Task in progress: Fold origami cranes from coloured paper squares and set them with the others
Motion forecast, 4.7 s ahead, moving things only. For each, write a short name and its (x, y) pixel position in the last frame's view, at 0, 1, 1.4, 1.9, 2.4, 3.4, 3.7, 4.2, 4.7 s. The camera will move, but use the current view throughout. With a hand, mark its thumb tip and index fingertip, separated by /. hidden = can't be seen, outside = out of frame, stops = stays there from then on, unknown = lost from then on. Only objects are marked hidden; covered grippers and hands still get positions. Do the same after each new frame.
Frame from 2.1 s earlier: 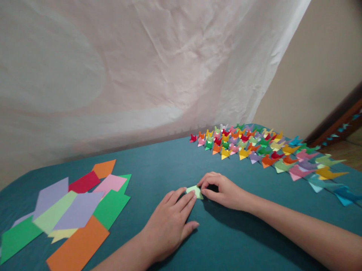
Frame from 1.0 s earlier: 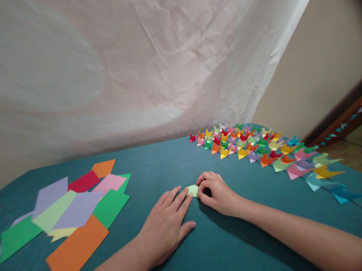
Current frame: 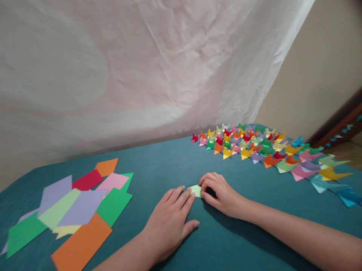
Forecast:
left hand: (200, 224)/(198, 197) (200, 223)/(197, 197) (201, 222)/(198, 197) (199, 217)/(198, 196) (199, 217)/(197, 196) (199, 219)/(197, 196) (196, 217)/(199, 197) (196, 214)/(197, 198) (192, 209)/(193, 199)
right hand: (204, 192)/(203, 194) (214, 198)/(195, 198) (215, 199)/(195, 198) (213, 199)/(196, 199) (215, 198)/(199, 200) (210, 196)/(196, 198) (209, 198)/(196, 199) (210, 200)/(197, 200) (208, 194)/(198, 201)

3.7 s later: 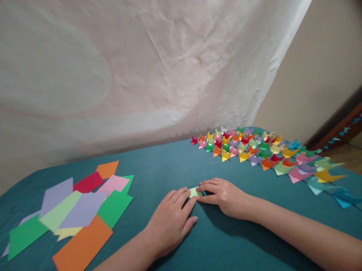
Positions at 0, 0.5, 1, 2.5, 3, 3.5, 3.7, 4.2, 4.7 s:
left hand: (196, 219)/(199, 199) (196, 215)/(196, 199) (192, 210)/(193, 200) (188, 208)/(193, 197) (188, 204)/(191, 196) (189, 207)/(193, 200) (188, 207)/(192, 203) (179, 208)/(191, 204) (178, 209)/(190, 205)
right hand: (209, 200)/(196, 201) (209, 201)/(197, 202) (208, 196)/(198, 202) (197, 188)/(196, 188) (201, 193)/(195, 196) (195, 193)/(195, 197) (194, 191)/(197, 195) stops

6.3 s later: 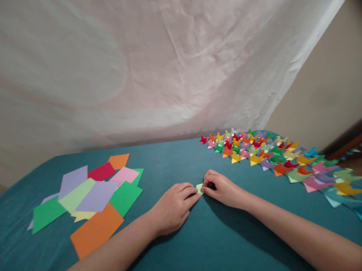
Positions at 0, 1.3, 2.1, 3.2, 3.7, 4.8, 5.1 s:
left hand: (189, 207)/(203, 198) (192, 206)/(203, 197) (192, 207)/(204, 196) (189, 200)/(204, 196) (195, 203)/(204, 198) (195, 206)/(202, 201) (194, 208)/(201, 204)
right hand: (204, 189)/(206, 191) (214, 198)/(202, 192) (214, 198)/(202, 192) (214, 199)/(202, 192) (214, 199)/(203, 193) (213, 198)/(204, 194) (216, 196)/(208, 192)

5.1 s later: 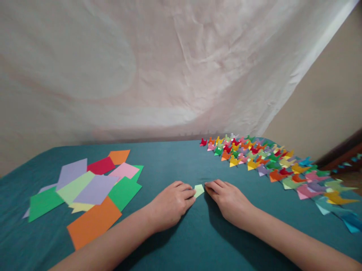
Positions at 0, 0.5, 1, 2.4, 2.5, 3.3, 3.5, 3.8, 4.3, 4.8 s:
light green folded origami paper: (199, 190) (197, 191) (198, 192) (200, 193) (200, 194) (203, 193) (205, 194) (206, 192) (205, 194) (203, 194)
left hand: (191, 206)/(198, 203) (191, 207)/(199, 205) (193, 210)/(201, 204) (198, 200)/(199, 189) (198, 200)/(200, 189) (203, 200)/(201, 195) (204, 201)/(199, 207) (205, 201)/(201, 207) (203, 194)/(203, 206) (202, 195)/(199, 199)
right hand: (213, 196)/(205, 193) (213, 192)/(200, 187) (209, 199)/(199, 193) (207, 196)/(203, 179) (207, 196)/(203, 178) (206, 195)/(207, 200) (207, 194)/(211, 200) (207, 193)/(209, 198) (208, 193)/(209, 198) (208, 193)/(205, 199)

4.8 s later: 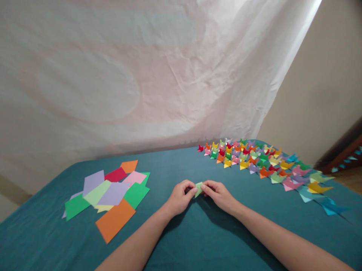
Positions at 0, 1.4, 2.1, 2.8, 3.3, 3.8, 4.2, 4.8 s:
light green folded origami paper: (199, 189) (199, 190) (199, 191) (195, 199) (199, 193) (198, 189) stops
left hand: (197, 189)/(196, 194) (198, 188)/(196, 190) (198, 188)/(196, 190) (199, 189)/(198, 192) (198, 192)/(199, 189) (196, 187)/(193, 180) (195, 189)/(195, 184) (195, 190)/(199, 188)
right hand: (201, 187)/(201, 193) (199, 191)/(199, 189) (201, 191)/(200, 192) (200, 198)/(201, 201) (202, 190)/(204, 195) (204, 187)/(204, 191) stops

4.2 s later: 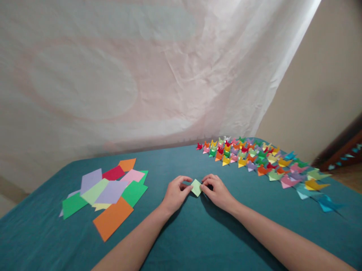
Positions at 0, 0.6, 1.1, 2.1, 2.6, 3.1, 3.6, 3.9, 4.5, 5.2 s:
left hand: (193, 187)/(193, 182) (193, 188)/(197, 186) (193, 191)/(197, 190) stops
right hand: (202, 186)/(204, 190) (202, 184)/(203, 189) (202, 186)/(201, 186) (204, 187)/(202, 184) (204, 187)/(202, 183) (204, 187)/(202, 183) (203, 186)/(201, 185) stops

